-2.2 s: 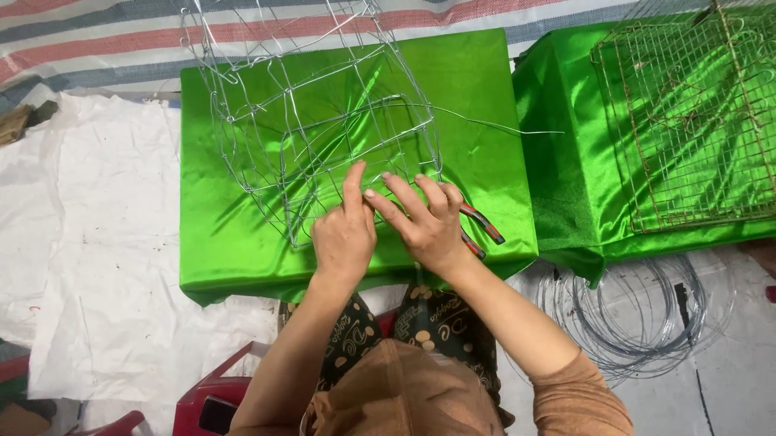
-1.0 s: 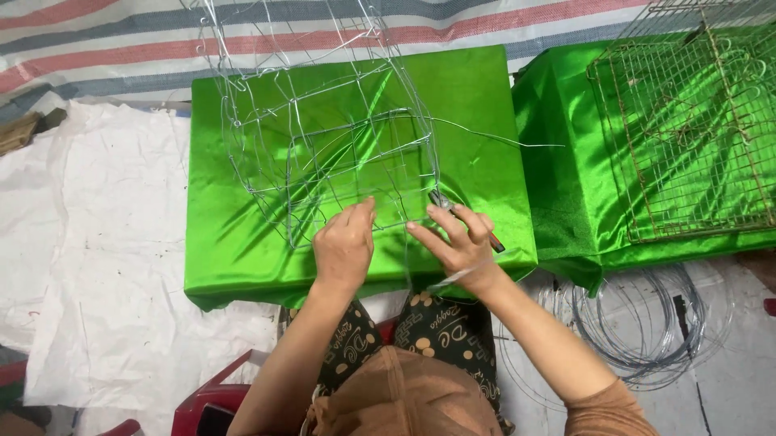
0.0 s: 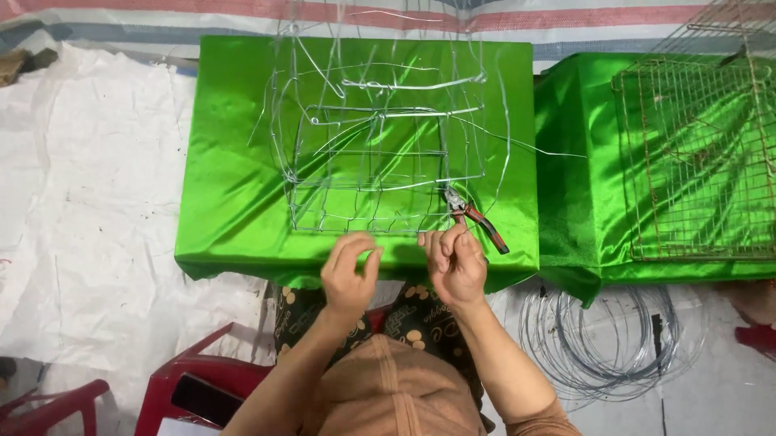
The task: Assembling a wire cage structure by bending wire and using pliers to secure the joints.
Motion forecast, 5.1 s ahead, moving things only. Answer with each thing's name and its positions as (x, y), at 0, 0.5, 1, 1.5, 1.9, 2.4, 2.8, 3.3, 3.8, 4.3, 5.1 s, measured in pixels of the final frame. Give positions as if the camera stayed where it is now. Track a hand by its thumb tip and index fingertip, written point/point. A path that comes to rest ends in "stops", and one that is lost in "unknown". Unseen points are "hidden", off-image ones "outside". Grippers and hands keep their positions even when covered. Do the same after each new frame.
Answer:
silver wire cage frame: (376, 127) (381, 140) (389, 141) (391, 141) (394, 141) (390, 140) (392, 142) (397, 140) (400, 134) stops
left hand: (380, 246)/(376, 243) (389, 232)/(380, 209) (397, 233)/(393, 232) (393, 233)/(388, 234) (401, 233)/(397, 239) (392, 231)/(387, 242) (399, 232)/(409, 233) (414, 232)/(409, 251) (418, 234)/(417, 236) (425, 232)/(414, 230) (427, 219)/(414, 216)
right hand: (466, 235)/(451, 256) (455, 246)/(438, 263) (446, 267)/(429, 284) (457, 255)/(441, 275) (454, 263)/(434, 289) (464, 246)/(446, 275) (454, 241)/(437, 268) (443, 208)/(428, 235) (446, 205)/(434, 202) (401, 210)/(389, 182) (438, 207)/(457, 193)

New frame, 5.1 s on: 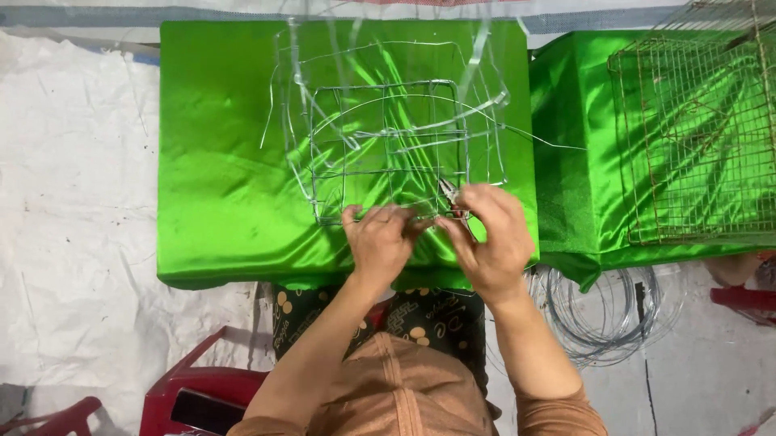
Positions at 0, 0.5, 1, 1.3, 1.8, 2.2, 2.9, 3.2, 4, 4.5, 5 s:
silver wire cage frame: (390, 127) (346, 92) (333, 106) (340, 114) (347, 125) (361, 126) stops
red and black pliers: (456, 203) (457, 206) (490, 266) (424, 283) (397, 249) (405, 246) (420, 246) (418, 248) (415, 253) (411, 254) (405, 262)
left hand: (428, 220)/(414, 217) (368, 149)/(377, 165) (373, 172)/(384, 166) (370, 182)/(385, 173) (385, 191)/(395, 181) (400, 197)/(403, 192) (404, 202)/(384, 229) (398, 206)/(398, 201) (398, 208)/(399, 198) (396, 210)/(397, 202) (396, 213)/(391, 214)
right hand: (445, 214)/(465, 200) (455, 222)/(470, 218) (491, 295)/(471, 264) (431, 329)/(414, 287) (399, 307)/(380, 274) (409, 300)/(382, 262) (434, 295)/(396, 253) (428, 294)/(393, 250) (433, 299)/(394, 257) (428, 304)/(392, 261) (414, 306)/(396, 287)

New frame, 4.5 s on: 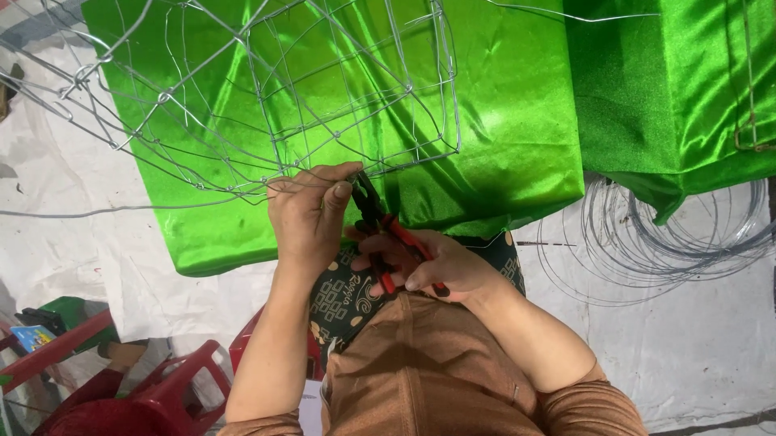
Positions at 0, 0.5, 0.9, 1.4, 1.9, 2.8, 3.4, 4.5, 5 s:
silver wire cage frame: (279, 87) (277, 88) (279, 88) (291, 95) (281, 105) (280, 114) (289, 118) (313, 114) (326, 113)
red and black pliers: (384, 230) (383, 238) (386, 240) (443, 206) (408, 190) (388, 207) (381, 212) (400, 208) (362, 216)
left hand: (347, 185)/(358, 167) (343, 191)/(354, 184) (344, 191)/(357, 177) (359, 194)/(350, 191) (353, 203)/(341, 199) (342, 197)/(340, 200) (343, 200)/(343, 199) (359, 187)/(349, 179) (352, 184)/(351, 161)
right hand: (405, 292)/(361, 244) (395, 292)/(373, 271) (395, 289)/(386, 279) (449, 215)/(434, 180) (419, 217)/(371, 172) (408, 219)/(381, 180) (395, 228)/(391, 201) (432, 220)/(433, 206) (376, 202)/(365, 194)

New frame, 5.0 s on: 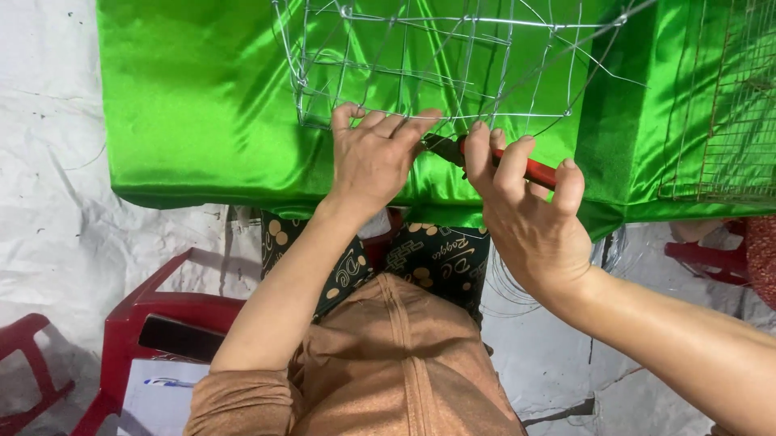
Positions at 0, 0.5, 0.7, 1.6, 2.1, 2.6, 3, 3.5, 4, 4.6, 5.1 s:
silver wire cage frame: (430, 58) (430, 65) (432, 67) (428, 70) (428, 68) (420, 73) (415, 72) (414, 64) (420, 39) (442, 6) outside
red and black pliers: (487, 160) (479, 151) (481, 148) (476, 147) (483, 152) (480, 158) (462, 151) (476, 146) (517, 189) (535, 139) (579, 160)
left hand: (416, 139)/(438, 114) (414, 136)/(426, 130) (422, 136)/(428, 128) (437, 144)/(428, 123) (434, 134)/(429, 125) (422, 128)/(427, 124) (421, 136)/(422, 126) (418, 129)/(423, 120) (416, 128)/(423, 123) (439, 91)/(440, 85) (427, 42)/(456, 26)
right hand: (508, 150)/(509, 137) (537, 159)/(490, 123) (529, 160)/(502, 126) (534, 160)/(496, 120) (503, 169)/(492, 119) (496, 173)/(479, 147) (491, 136)/(502, 142) (495, 121)/(516, 139) (563, 189)/(552, 206) (530, 169)/(545, 146) (589, 61)/(571, 58)

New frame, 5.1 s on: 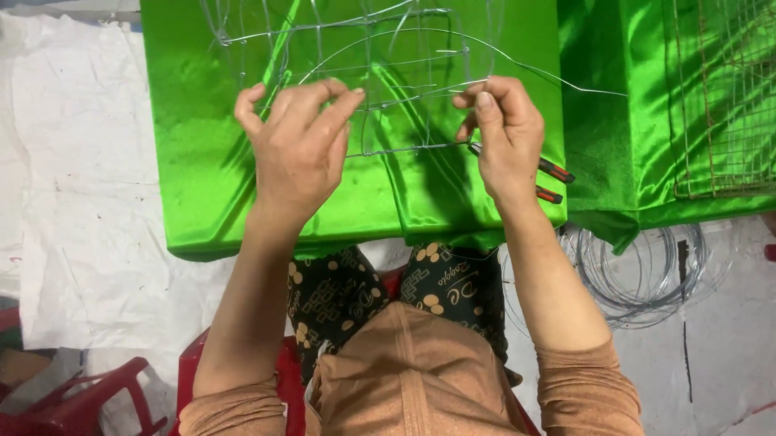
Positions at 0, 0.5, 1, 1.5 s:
left hand: (344, 109)/(357, 94) (347, 94)/(346, 98) (289, 167)/(247, 140) (304, 160)/(311, 164)
right hand: (481, 95)/(470, 95) (486, 103)/(474, 93) (466, 152)/(456, 140) (486, 139)/(470, 140)

